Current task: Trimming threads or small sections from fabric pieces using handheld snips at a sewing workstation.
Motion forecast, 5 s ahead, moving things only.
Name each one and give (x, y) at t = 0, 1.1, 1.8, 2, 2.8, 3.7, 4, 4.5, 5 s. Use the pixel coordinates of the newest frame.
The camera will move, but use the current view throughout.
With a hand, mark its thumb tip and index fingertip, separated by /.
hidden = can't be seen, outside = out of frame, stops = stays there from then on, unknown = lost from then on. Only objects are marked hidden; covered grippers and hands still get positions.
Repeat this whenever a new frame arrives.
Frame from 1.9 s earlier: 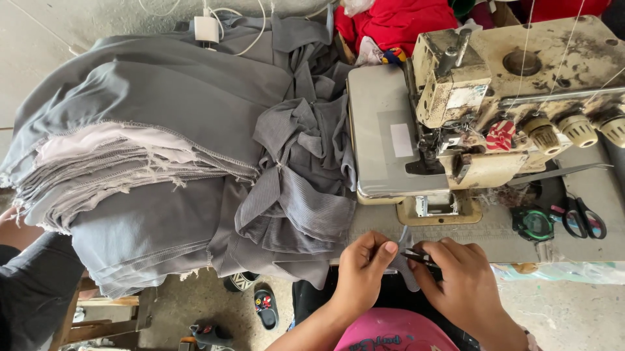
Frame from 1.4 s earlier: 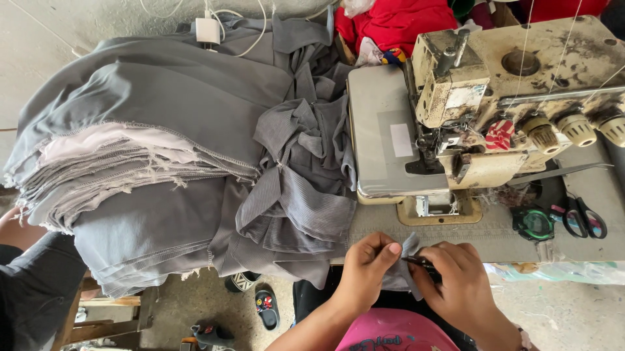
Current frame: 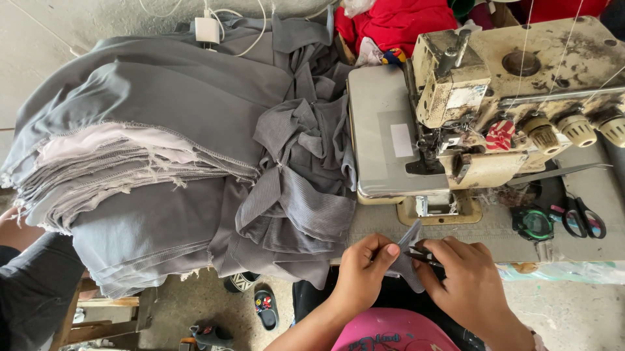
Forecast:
black thread snips: (426, 256) (448, 283) (431, 260) (426, 258) (436, 284) (439, 263) (440, 256) (466, 232) (424, 256)
gray ribbed fabric piece: (406, 257) (402, 256) (404, 265) (404, 263) (414, 266) (408, 258) (408, 284) (398, 262) (399, 262)
left hand: (396, 245)/(391, 258) (390, 239)/(388, 252) (398, 246)/(392, 259) (397, 246)/(393, 259) (404, 249)/(397, 260) (397, 247)/(397, 251) (410, 264)/(408, 267) (387, 245)/(386, 260) (390, 245)/(390, 260)
right hand: (421, 261)/(422, 252) (420, 280)/(427, 266) (422, 263)/(423, 250) (421, 262)/(421, 253) (417, 272)/(421, 271) (411, 287)/(414, 301) (419, 265)/(402, 228) (431, 236)/(448, 216) (415, 261)/(420, 250)

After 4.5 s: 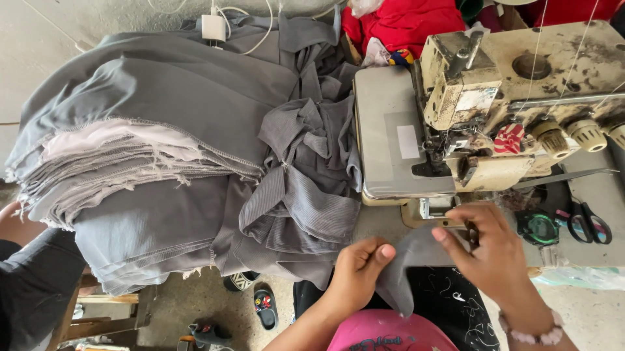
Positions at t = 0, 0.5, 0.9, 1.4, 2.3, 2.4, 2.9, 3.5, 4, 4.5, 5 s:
black thread snips: (472, 234) (429, 258) (430, 257) (438, 280) (450, 263) (461, 261) (440, 283) (450, 273) (452, 276) (450, 274) (442, 287)
gray ribbed fabric piece: (402, 263) (404, 263) (406, 262) (414, 265) (415, 263) (413, 268) (411, 271) (410, 269) (409, 289) (405, 285) (392, 275)
left hand: (392, 246)/(391, 261) (395, 246)/(394, 261) (397, 250)/(396, 260) (403, 250)/(401, 263) (404, 251)/(399, 255) (404, 251)/(399, 258) (402, 252)/(400, 258) (401, 251)/(397, 256) (408, 259)/(405, 263) (412, 276)/(408, 265) (405, 279)/(399, 251)
right hand: (437, 238)/(453, 218) (420, 263)/(425, 252) (421, 262)/(425, 251) (417, 269)/(422, 266) (430, 271)/(428, 274) (437, 268)/(438, 275) (423, 267)/(416, 248) (429, 263)/(424, 252) (425, 271)/(427, 282) (426, 272)/(430, 281) (420, 274)/(429, 287)

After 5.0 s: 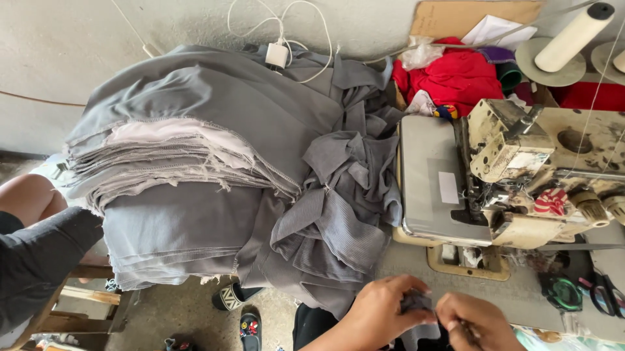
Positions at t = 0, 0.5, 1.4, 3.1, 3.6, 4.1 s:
black thread snips: (469, 333) (486, 324) (518, 324) (501, 312) (489, 317) (465, 305)
gray ribbed fabric piece: (418, 314) (422, 303) (449, 300) (456, 310) (435, 296) (428, 297)
left hand: (432, 320)/(426, 291) (428, 304)/(414, 274) (435, 291)/(437, 263) (450, 341)/(428, 349) (422, 277)/(413, 281) (424, 279)/(422, 285)
right hand: (448, 317)/(455, 332) (461, 313)/(464, 331) (488, 319)/(483, 329) (480, 321)/(467, 284) (462, 316)/(450, 293) (450, 301)/(457, 286)

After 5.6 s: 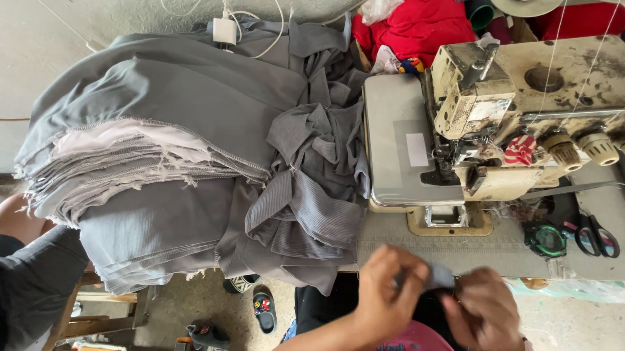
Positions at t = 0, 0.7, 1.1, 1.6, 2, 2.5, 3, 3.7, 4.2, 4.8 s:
black thread snips: (457, 291) (441, 269) (436, 262) (435, 263) (435, 265) (435, 267) (451, 281) (453, 259) (435, 269) (435, 278)
gray ribbed fabric piece: (433, 277) (412, 276) (409, 277) (410, 278) (408, 278) (407, 279) (411, 275) (422, 276) (412, 273) (412, 275)
left hand: (412, 259)/(415, 265) (398, 249)/(396, 260) (399, 251)/(399, 261) (401, 251)/(401, 263) (402, 252)/(403, 259) (401, 254)/(403, 261) (406, 257)/(406, 262) (404, 255)/(403, 266) (401, 255)/(401, 266) (408, 258)/(409, 268)
right hand: (448, 305)/(466, 303) (429, 268)/(435, 256) (426, 261)/(430, 255) (427, 264)/(428, 255) (424, 267)/(426, 256) (424, 266)/(426, 255) (427, 267)/(426, 259) (432, 264)/(442, 241) (426, 268)/(434, 258) (423, 276)/(431, 272)

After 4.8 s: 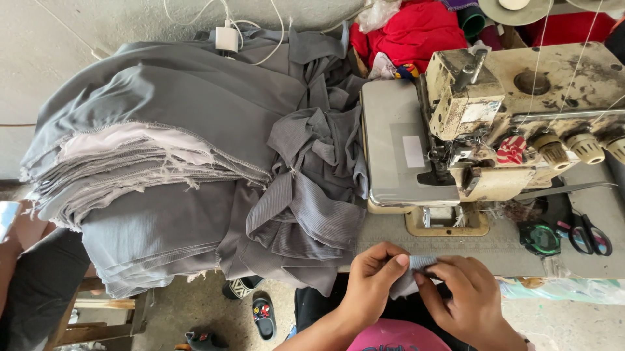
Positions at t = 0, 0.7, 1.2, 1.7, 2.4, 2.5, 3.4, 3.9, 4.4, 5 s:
black thread snips: (433, 277) (439, 274) (454, 261) (448, 274) (425, 267) (425, 267) (440, 282) (455, 276) (475, 263) (514, 254)
gray ribbed fabric piece: (410, 274) (409, 273) (410, 270) (406, 267) (402, 275) (402, 275) (409, 267) (414, 268) (421, 282) (398, 263)
left hand: (406, 257)/(407, 267) (409, 253)/(408, 260) (403, 253)/(402, 260) (397, 247)/(394, 257) (400, 250)/(397, 261) (400, 250)/(397, 261) (405, 249)/(398, 260) (413, 254)/(406, 266) (420, 261)/(417, 274) (405, 261)/(390, 259)
right hand: (421, 275)/(428, 270) (428, 264)/(423, 260) (428, 258)/(430, 264) (431, 268)/(441, 248) (419, 266)/(425, 264) (419, 266)/(426, 266) (416, 271)/(417, 261) (429, 274)/(428, 283) (448, 269)/(442, 273) (479, 249)/(479, 251)

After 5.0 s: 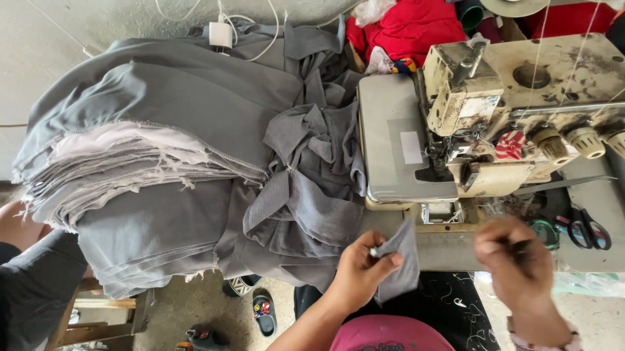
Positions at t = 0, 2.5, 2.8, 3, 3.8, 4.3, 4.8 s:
black thread snips: (516, 252) hidden hidden hidden hidden hidden (368, 232)
gray ribbed fabric piece: (398, 261) (306, 5) (312, 38) stops
gray ribbed fabric piece: (321, 209) (321, 209) (321, 209) (321, 209) (320, 210) (347, 274) (341, 271)
left hand: (405, 259)/(390, 257) (277, 31)/outside (314, 102)/(311, 95) (326, 146)/(315, 145) (327, 242)/(324, 235) (320, 216)/(303, 187) (340, 248)/(326, 206)

